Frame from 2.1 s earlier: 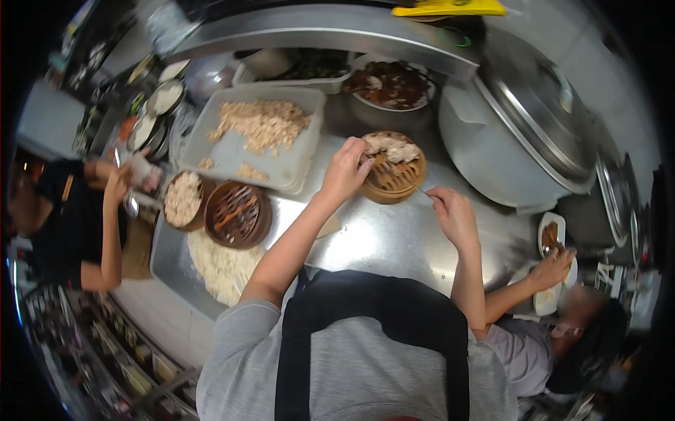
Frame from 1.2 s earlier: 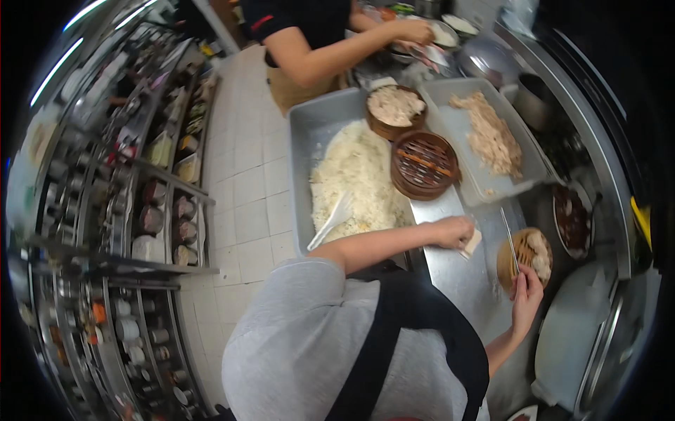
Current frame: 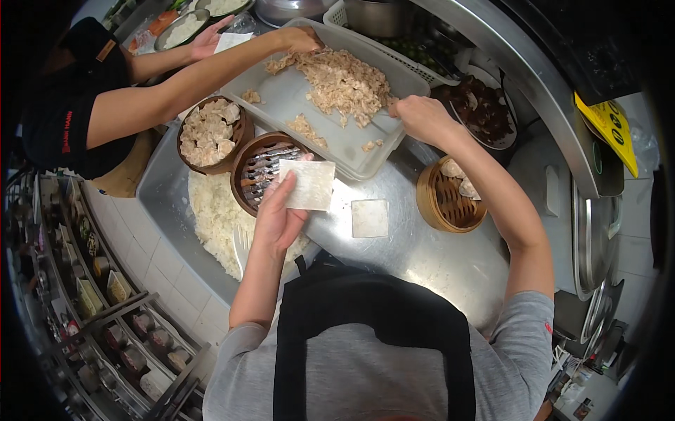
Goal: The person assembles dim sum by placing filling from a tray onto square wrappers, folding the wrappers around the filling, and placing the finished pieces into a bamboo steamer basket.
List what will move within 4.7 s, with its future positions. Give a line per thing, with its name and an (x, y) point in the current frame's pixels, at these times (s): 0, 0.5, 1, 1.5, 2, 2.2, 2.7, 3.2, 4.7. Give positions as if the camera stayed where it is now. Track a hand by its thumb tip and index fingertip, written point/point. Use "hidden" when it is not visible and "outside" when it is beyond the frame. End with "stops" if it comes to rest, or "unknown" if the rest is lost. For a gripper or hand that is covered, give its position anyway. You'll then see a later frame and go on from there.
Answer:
metal table knife: (384, 107) (380, 123) (388, 104) (381, 110) (389, 106) (376, 129) (373, 117) (372, 123) (434, 144)
square dumpling wrapper: (307, 184) (294, 144) (298, 134) (298, 121) (296, 115) (300, 110) (307, 96) (337, 100) (368, 104)
left hand: (294, 169)/(309, 155) (277, 127)/(290, 113) (284, 119)/(297, 105) (285, 105)/(297, 91) (285, 98)/(296, 86) (288, 91)/(299, 82) (299, 78)/(310, 73) (339, 82)/(346, 84) (343, 76)/(374, 80)
right hand: (411, 114)/(394, 111) (408, 117)/(403, 119) (410, 107)/(406, 110) (405, 114)/(396, 113) (409, 117)/(403, 118) (405, 129)/(401, 131) (407, 120)/(400, 120) (406, 127)/(401, 127) (468, 185)/(460, 165)

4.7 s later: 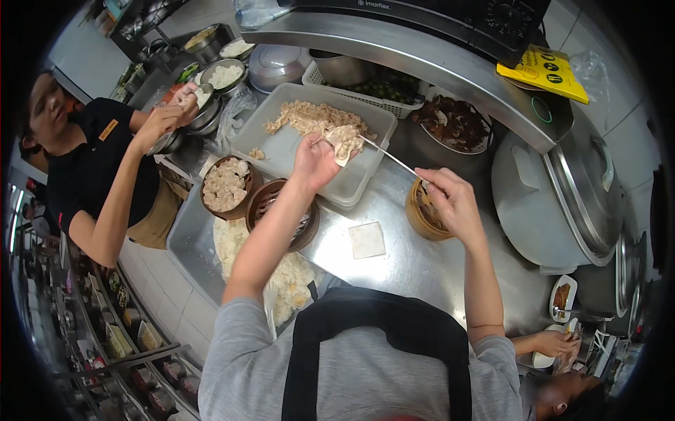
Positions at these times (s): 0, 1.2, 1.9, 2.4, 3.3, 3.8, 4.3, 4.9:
metal table knife: (393, 159) (385, 186) (377, 164) (365, 149) (354, 171) (366, 184) (383, 177) (412, 180)
square dumpling wrapper: (344, 143) (348, 164) (332, 135) (344, 140) (328, 154) (335, 167) (346, 161) (357, 185)
left hand: (318, 125)/(345, 122) (344, 142)/(352, 141) (328, 116)/(341, 116) (341, 121)/(351, 122) (312, 133)/(321, 129) (316, 147)/(327, 144) (326, 151)/(341, 144) (382, 200)/(374, 184)
right hand: (433, 184)/(421, 170) (432, 195)/(412, 182) (419, 160)/(400, 157) (405, 146)/(388, 143) (398, 191)/(380, 177) (406, 206)/(388, 191) (431, 194)/(412, 180) (476, 201)/(452, 186)

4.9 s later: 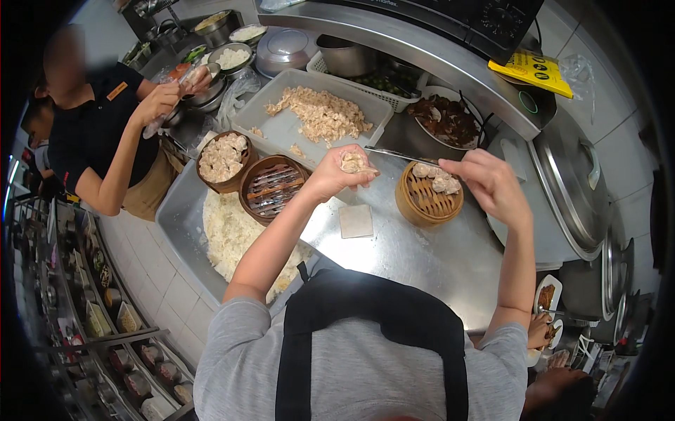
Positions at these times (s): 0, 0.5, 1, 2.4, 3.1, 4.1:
metal table knife: (406, 157) (388, 176) (396, 177) (397, 182) (413, 182) (439, 211)
square dumpling wrapper: (353, 162) (347, 165) (351, 167) (364, 173) (366, 172) (416, 168)
left hand: (375, 178)/(370, 162) (374, 177)/(361, 168) (371, 180)/(364, 164) (381, 185)/(380, 172) (382, 183)/(378, 173) (423, 176)/(417, 161)
right hand: (466, 182)/(443, 164) (450, 196)/(427, 178) (442, 209)/(429, 190) (442, 211)/(428, 193) (457, 215)/(442, 195) (454, 232)/(446, 215)

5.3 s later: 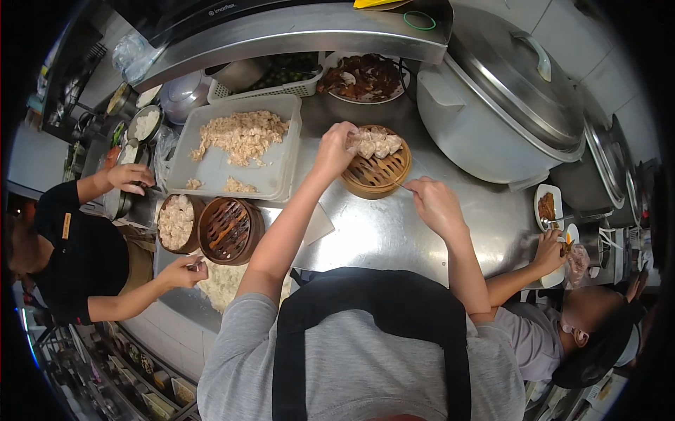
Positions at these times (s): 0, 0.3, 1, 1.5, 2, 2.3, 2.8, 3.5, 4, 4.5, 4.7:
metal table knife: (399, 184) (397, 174) (338, 176) (360, 169) (360, 165) (354, 162) (350, 168) (308, 134) (279, 133) (276, 129) (283, 135)
square dumpling wrapper: hidden hidden (321, 218) (321, 216) (324, 214) (325, 212) (326, 214) (273, 227) (230, 208) (229, 200) (224, 198)
left hand: (357, 144)/(353, 128) (319, 174)/(314, 162) (322, 231)/(318, 226) (319, 228)/(317, 224) (322, 222)/(316, 219) (326, 225)/(321, 218) (320, 218)/(318, 215) (255, 221)/(272, 200) (222, 204)/(226, 193) (219, 195)/(223, 184) (213, 193)/(217, 182)
right hand: (422, 189)/(412, 182) (419, 177)/(409, 169) (373, 180)/(365, 172) (393, 179)/(386, 169) (393, 175)/(387, 169) (388, 172)/(380, 165) (387, 177)/(379, 170) (345, 130)/(332, 128) (300, 119)/(296, 121) (293, 116)/(293, 119) (298, 117)/(300, 120)

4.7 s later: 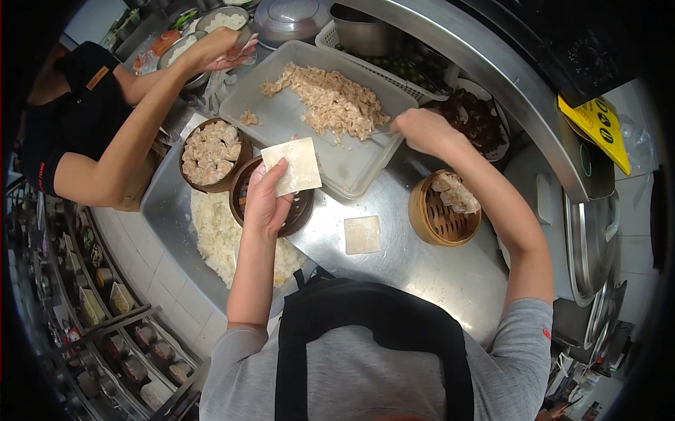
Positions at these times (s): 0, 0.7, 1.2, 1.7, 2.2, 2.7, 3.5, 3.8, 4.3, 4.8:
metal table knife: (382, 132) (379, 135) (382, 133) (419, 134) (428, 138) (386, 183) (410, 200) (415, 192) (411, 192) (405, 183)
square dumpling wrapper: (292, 166) (296, 143) (324, 129) (367, 148) (357, 121) (361, 148) (407, 260) (409, 265) (404, 250) (395, 245)
left hand: (285, 155)/(291, 141) (291, 132)/(296, 120) (325, 120)/(333, 113) (366, 143)/(376, 139) (360, 122)/(369, 115) (329, 120)/(367, 118) (403, 206)/(424, 223) (402, 236)/(426, 240) (387, 232)/(403, 232) (376, 228)/(391, 229)
right hand: (409, 126)/(406, 129) (405, 131)/(403, 134) (422, 128)/(409, 130) (468, 144)/(452, 138) (468, 163)/(456, 151) (429, 217)/(417, 198) (432, 225)/(434, 223) (425, 239)/(431, 229) (423, 230)/(427, 226) (405, 230)/(413, 219)

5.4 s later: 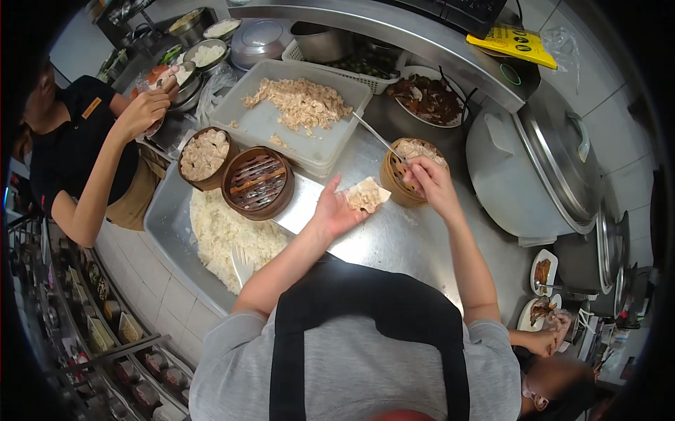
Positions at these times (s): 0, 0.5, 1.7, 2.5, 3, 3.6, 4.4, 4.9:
metal table knife: (381, 139) (372, 209) (383, 208) (387, 196) (391, 192) (412, 185) (440, 157) (401, 179)
square dumpling wrapper: (366, 196) (347, 197) (347, 188) (351, 187) (354, 188) (373, 187) (369, 177) (361, 174)
left hand: (335, 169)/(370, 175) (320, 177)/(351, 179) (333, 174)/(349, 171) (341, 176)/(354, 170) (349, 174)/(357, 172) (383, 204)/(394, 175) (382, 193)/(382, 170) (380, 184)/(377, 164)
right hand: (413, 166)/(405, 162) (416, 218)/(395, 208) (432, 217)/(413, 206) (439, 209)/(418, 198) (440, 203)/(418, 193) (470, 185)/(446, 178) (488, 195)/(470, 174) (455, 205)/(438, 189)

